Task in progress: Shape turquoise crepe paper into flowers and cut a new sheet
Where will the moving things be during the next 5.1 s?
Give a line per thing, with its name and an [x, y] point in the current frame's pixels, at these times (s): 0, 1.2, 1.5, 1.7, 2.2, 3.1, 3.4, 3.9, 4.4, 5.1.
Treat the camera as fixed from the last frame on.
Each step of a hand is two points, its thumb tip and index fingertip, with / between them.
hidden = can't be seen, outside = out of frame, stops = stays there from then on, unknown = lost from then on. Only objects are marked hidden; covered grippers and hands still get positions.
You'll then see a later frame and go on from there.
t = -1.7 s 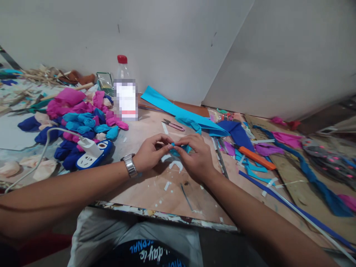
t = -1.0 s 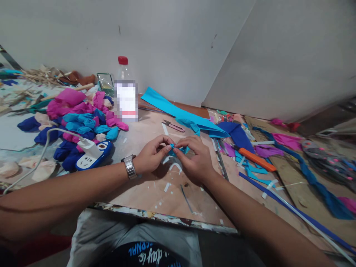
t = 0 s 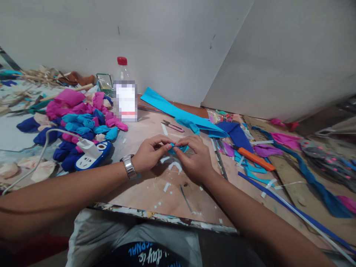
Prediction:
right hand: [174, 148]/[176, 148] [181, 144]/[182, 141] [180, 145]/[181, 142] [182, 144]/[183, 141] [184, 143]/[184, 140] [180, 146]/[180, 143] [180, 146]/[180, 144] [182, 146]/[182, 142] stops

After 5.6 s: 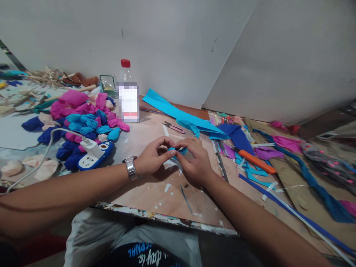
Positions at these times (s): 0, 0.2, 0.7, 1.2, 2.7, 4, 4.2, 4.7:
left hand: [178, 151]/[174, 148] [177, 150]/[173, 148] [176, 147]/[175, 149] [177, 146]/[175, 148] [176, 151]/[176, 150] [176, 154]/[178, 159] [176, 154]/[179, 143] [171, 148]/[175, 142]
right hand: [175, 151]/[174, 148] [175, 150]/[174, 148] [175, 151]/[177, 148] [175, 151]/[178, 148] [180, 147]/[181, 144] [177, 148]/[178, 146] [176, 149]/[177, 146] [172, 151]/[175, 148]

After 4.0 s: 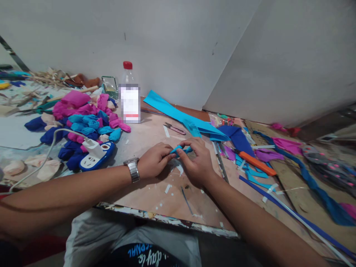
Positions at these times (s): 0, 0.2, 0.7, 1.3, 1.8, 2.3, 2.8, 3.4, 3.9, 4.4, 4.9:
turquoise crepe paper strip flower: [180, 150] [179, 150] [179, 153] [179, 156] [179, 156] [179, 156] [179, 157] [178, 156] [178, 158] [178, 153] [178, 153]
left hand: [176, 155]/[178, 160] [177, 155]/[179, 144] [172, 149]/[176, 143] [175, 149]/[175, 147] [176, 150]/[174, 148] [175, 148]/[174, 146] [175, 149]/[175, 143] [173, 148]/[176, 139] [174, 153]/[180, 139] [173, 158]/[179, 141] [175, 158]/[180, 144]
right hand: [178, 149]/[179, 148] [177, 150]/[178, 147] [173, 152]/[176, 149] [173, 154]/[177, 151] [175, 151]/[177, 152] [176, 151]/[178, 151] [176, 149]/[178, 150] [176, 150]/[176, 148] [175, 151]/[170, 147] [179, 148]/[176, 145] [179, 147]/[177, 145]

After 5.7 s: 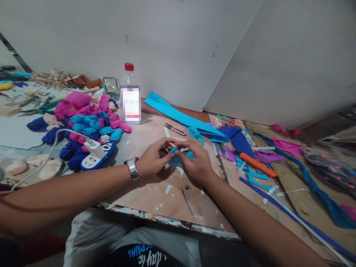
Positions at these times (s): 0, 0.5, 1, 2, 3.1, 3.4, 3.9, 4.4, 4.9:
turquoise crepe paper strip flower: [179, 155] [178, 153] [182, 148] [181, 149] [180, 153] [179, 153] [178, 156] stops
left hand: [177, 153]/[179, 144] [175, 157]/[179, 146] [177, 152]/[175, 140] [173, 145]/[174, 142] [179, 158]/[181, 157] [177, 160]/[180, 155] [177, 151]/[176, 150] stops
right hand: [175, 151]/[174, 146] [179, 150]/[178, 146] [187, 144]/[188, 142] [186, 146]/[187, 143] [181, 149]/[182, 147] [181, 148]/[182, 147] [174, 153]/[176, 150] stops

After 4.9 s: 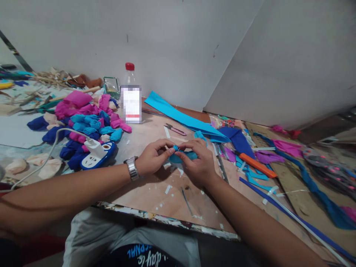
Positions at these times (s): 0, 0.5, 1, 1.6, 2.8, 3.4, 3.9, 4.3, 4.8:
left hand: [176, 149]/[177, 149] [177, 148]/[177, 152] [179, 154]/[180, 153] [177, 155]/[178, 155] [174, 151]/[175, 144] [175, 150]/[175, 148] [174, 148]/[175, 147] [173, 150]/[176, 146] [174, 151]/[177, 139]
right hand: [176, 152]/[178, 149] [177, 152]/[177, 147] [178, 152]/[176, 147] [178, 152]/[177, 149] [176, 152]/[176, 146] [177, 151]/[177, 146] [177, 151]/[178, 147] [176, 151]/[177, 147] [176, 153]/[170, 147]

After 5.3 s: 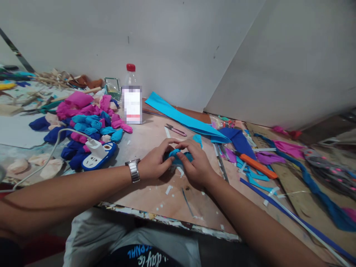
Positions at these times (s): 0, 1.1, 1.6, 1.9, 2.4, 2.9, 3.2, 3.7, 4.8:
left hand: [174, 159]/[181, 143] [176, 159]/[181, 150] [174, 154]/[179, 148] [173, 153]/[176, 148] [175, 158]/[178, 148] [172, 160]/[178, 148] [172, 164]/[180, 148] [171, 153]/[176, 146] [177, 149]/[174, 145]
right hand: [178, 152]/[175, 149] [186, 149]/[185, 145] [187, 149]/[185, 145] [187, 149]/[185, 146] [186, 149]/[184, 146] [183, 151]/[181, 147] [181, 153]/[179, 148] [179, 152]/[176, 148] [176, 152]/[179, 151]

